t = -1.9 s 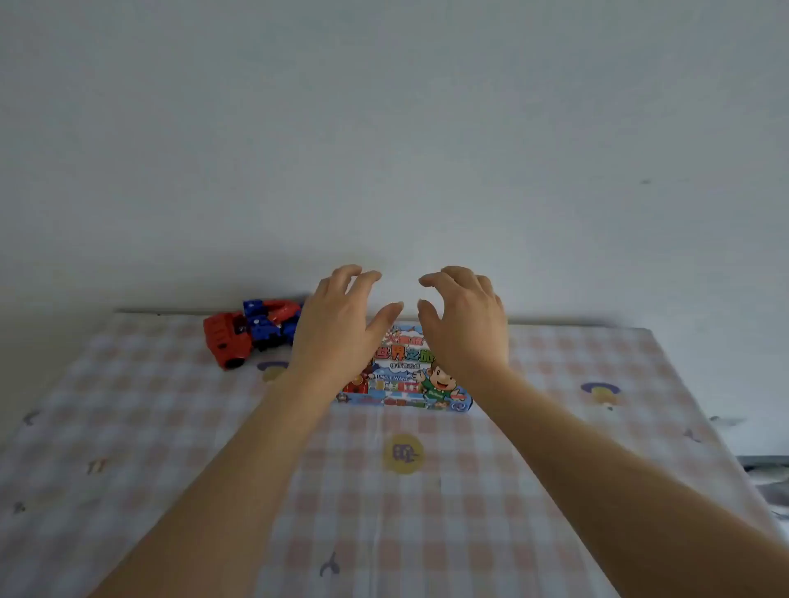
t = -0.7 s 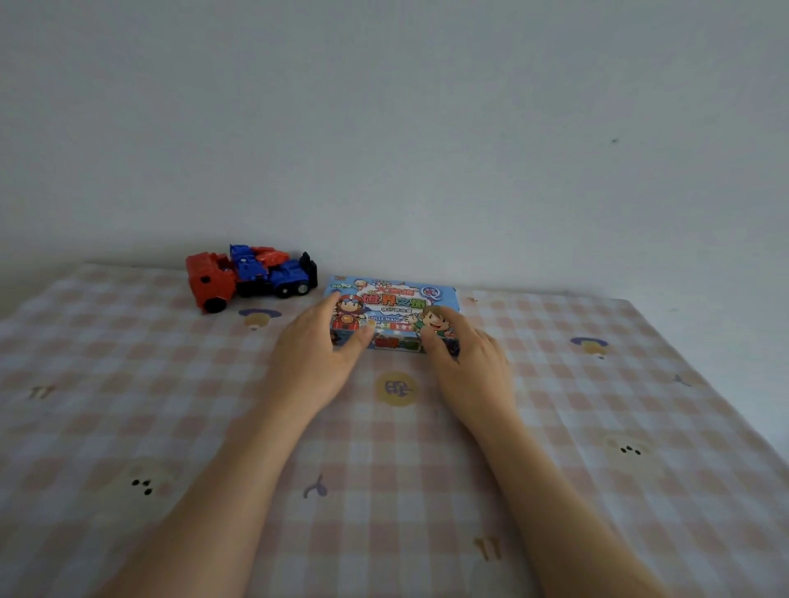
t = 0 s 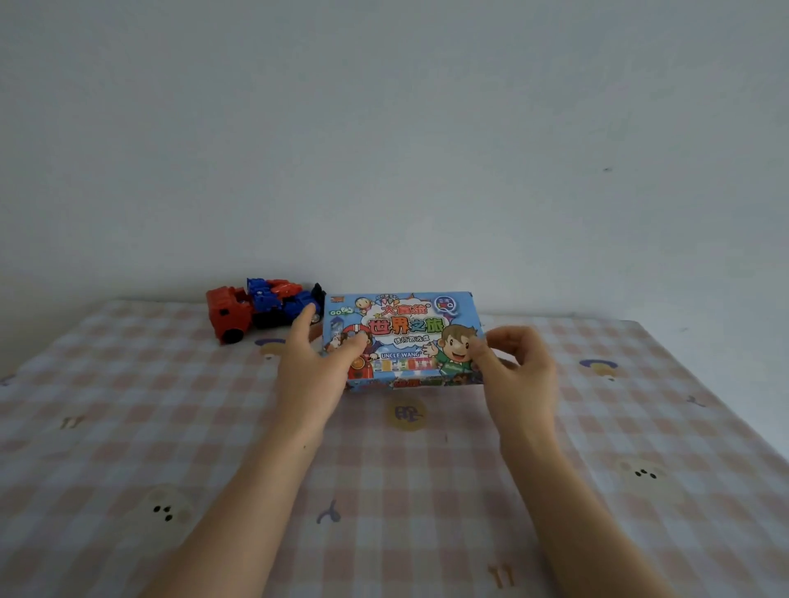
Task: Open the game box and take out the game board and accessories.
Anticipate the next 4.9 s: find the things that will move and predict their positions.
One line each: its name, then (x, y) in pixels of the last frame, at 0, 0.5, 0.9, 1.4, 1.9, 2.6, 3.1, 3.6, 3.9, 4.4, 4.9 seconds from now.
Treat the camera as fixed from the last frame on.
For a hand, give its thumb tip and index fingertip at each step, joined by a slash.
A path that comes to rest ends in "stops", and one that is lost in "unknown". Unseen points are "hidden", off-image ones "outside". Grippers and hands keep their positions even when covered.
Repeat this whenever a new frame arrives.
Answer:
blue cardboard game box: (402, 339) (401, 351) (393, 346) (391, 346) (387, 352) (398, 357) (394, 354) stops
left hand: (364, 331)/(325, 297) (354, 324)/(334, 305) (353, 325)/(325, 301) (358, 326)/(325, 303) (356, 326)/(332, 306) (362, 329)/(347, 311) (362, 325)/(343, 306) (357, 321)/(335, 303) (355, 322)/(335, 303) (357, 324)/(337, 306) (356, 325)/(341, 307)
right hand: (474, 337)/(485, 338) (488, 336)/(476, 325) (471, 340)/(464, 319) (476, 337)/(463, 318) (464, 353)/(463, 309) (483, 342)/(469, 307) (481, 346)/(463, 312) (473, 342)/(461, 308) (464, 350)/(458, 305) (475, 354)/(459, 312) (461, 359)/(459, 314)

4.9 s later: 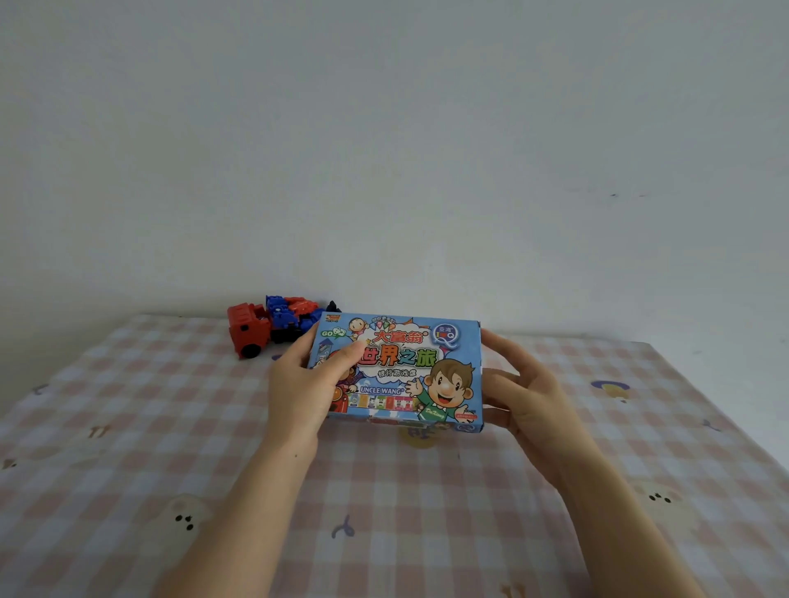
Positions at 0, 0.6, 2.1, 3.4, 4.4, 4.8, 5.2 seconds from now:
blue cardboard game box: (398, 371) (399, 367) (379, 350) (409, 380) (391, 369) (391, 368) (393, 355)
left hand: (366, 341)/(352, 324) (372, 340)/(344, 313) (332, 332)/(323, 326) (366, 345)/(361, 335) (347, 339)/(339, 328) (350, 340)/(345, 337) (338, 331)/(345, 330)
right hand: (468, 376)/(466, 333) (483, 364)/(479, 332) (475, 353)/(460, 362) (495, 359)/(487, 343) (476, 383)/(466, 386) (492, 379)/(485, 367) (503, 364)/(491, 353)

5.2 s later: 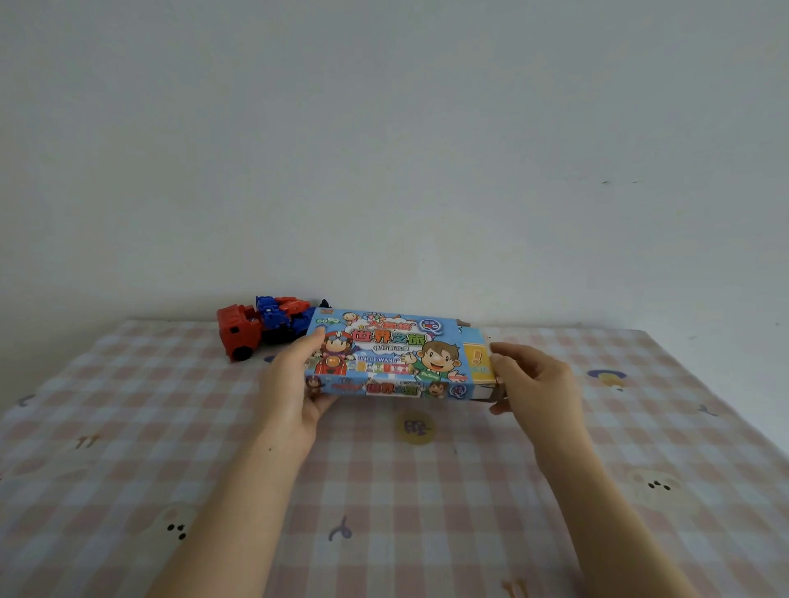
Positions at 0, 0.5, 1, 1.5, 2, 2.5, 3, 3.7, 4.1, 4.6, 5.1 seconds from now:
blue cardboard game box: (387, 353) (368, 345) (359, 340) (318, 330) (262, 323) (332, 335) (354, 348) (206, 308) (131, 355) (142, 352) (115, 356)
colorful paper game board: (476, 359) (473, 346) (461, 345) (456, 338) (469, 342) (451, 365) (447, 374) stops
clear pack of cards and game pieces: hidden hidden hidden (452, 372) (452, 371) (423, 401) hidden hidden (398, 399) stops
left hand: (331, 331)/(338, 329) (332, 332)/(323, 335) (346, 330)/(341, 333) (308, 324)/(300, 328) (243, 318)/(237, 329) (301, 320)/(302, 324) (319, 322)/(319, 327) (190, 302)/(160, 297) (110, 342)/(84, 343) (117, 340)/(101, 327) (246, 339)/(235, 292)
right hand: (499, 358)/(487, 347) (512, 360)/(501, 340) (481, 350)/(487, 334) (513, 353)/(512, 337) (529, 362)/(526, 341) (496, 356)/(492, 352) (488, 315)/(473, 341) (248, 318)/(256, 303) (134, 400)/(151, 371) (134, 406)/(142, 361) (280, 312)/(255, 307)

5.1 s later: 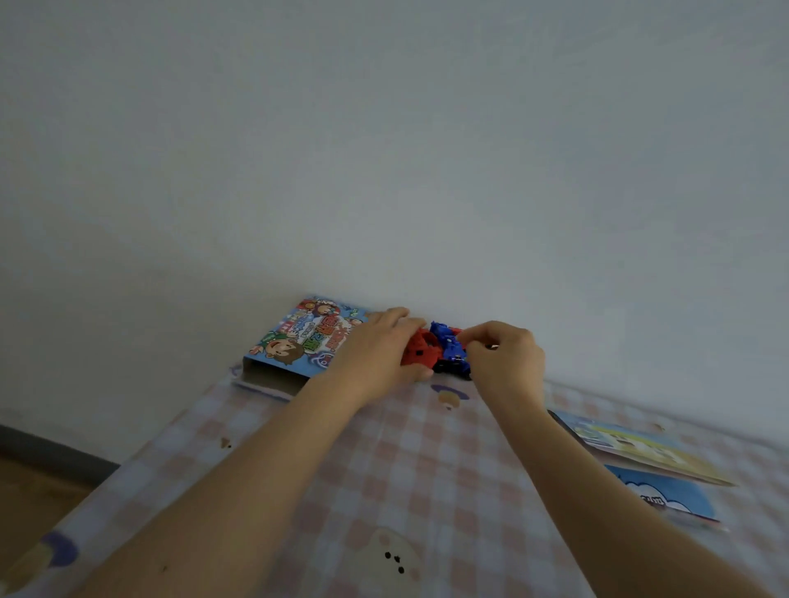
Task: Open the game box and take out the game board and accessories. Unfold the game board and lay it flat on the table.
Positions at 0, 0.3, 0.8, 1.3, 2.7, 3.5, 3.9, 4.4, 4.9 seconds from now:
colorful paper game board: (644, 462) (644, 462) (644, 462) (644, 462) (684, 411) (585, 375) (553, 381) (561, 412) (603, 426)
clear pack of cards and game pieces: (560, 468) (560, 468) (560, 468) (560, 468) (603, 475) (469, 430) (448, 424) (428, 408) (384, 419)
red and blue toy truck: (441, 350) (442, 348) (431, 339) (409, 330) stops
left hand: (432, 364)/(423, 313) (417, 346)/(429, 312) (414, 326)/(435, 298) (554, 422)/(565, 373) (648, 521)/(598, 437) (520, 469)/(461, 419) (510, 476)/(459, 387) (480, 465)/(414, 388) (568, 435)/(525, 352)
right hand: (481, 349)/(455, 338) (505, 358)/(478, 347) (553, 366)/(525, 357) (740, 426)/(703, 399) (766, 445)/(755, 449) (694, 407)/(660, 406) (658, 408)/(624, 408) (672, 418)/(635, 424) (709, 427)/(676, 428)

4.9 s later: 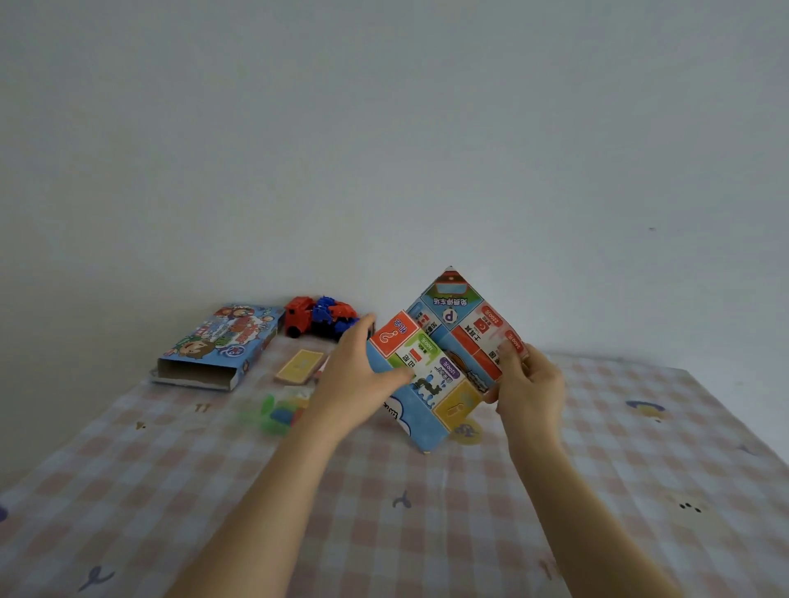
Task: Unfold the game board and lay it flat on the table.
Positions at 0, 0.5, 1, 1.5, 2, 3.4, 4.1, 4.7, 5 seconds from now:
colorful paper game board: (444, 356) (530, 378) (515, 396) (506, 388) (505, 387) (505, 390) (499, 385) (510, 363) (530, 352)
left hand: (412, 366)/(381, 311) (455, 349)/(472, 372) (470, 406)/(471, 364) (461, 369)/(471, 355) (463, 361)/(463, 350) (488, 368)/(468, 346) (461, 381)/(451, 357) (450, 372)/(435, 346) (447, 370)/(453, 347)
right hand: (512, 340)/(495, 347) (603, 364)/(583, 373) (540, 374)/(570, 335) (487, 392)/(512, 351) (486, 393)/(509, 351) (488, 385)/(498, 349) (523, 391)/(526, 331) (582, 353)/(550, 369) (592, 351)/(560, 355)

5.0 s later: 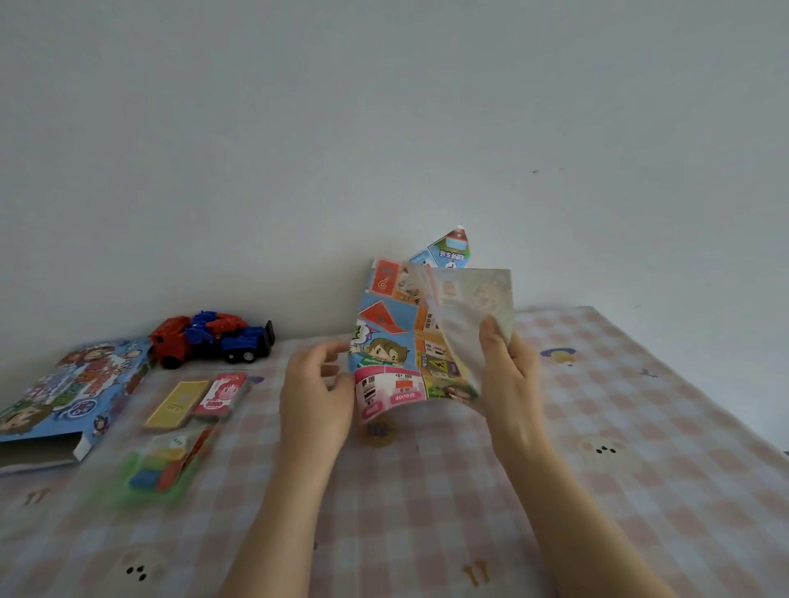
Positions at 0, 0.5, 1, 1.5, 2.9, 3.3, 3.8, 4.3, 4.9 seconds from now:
colorful paper game board: (425, 330) (431, 338) (429, 334) (436, 348) (368, 296) (394, 201) (452, 324) (456, 387) (437, 421)
left hand: (347, 367)/(350, 340) (472, 430)/(447, 378) (449, 407)/(442, 389) (372, 354)/(375, 372) (293, 275)/(298, 285) (341, 353)/(289, 252) (367, 448)/(380, 365) (330, 433)/(367, 435) (415, 397)/(382, 346)
right hand: (485, 315)/(456, 327) (503, 312)/(483, 308) (502, 315)/(487, 308) (502, 326)/(535, 288) (393, 230)/(363, 233) (428, 155)/(415, 136) (551, 286)/(544, 301) (603, 368)/(618, 367) (475, 372)/(469, 336)

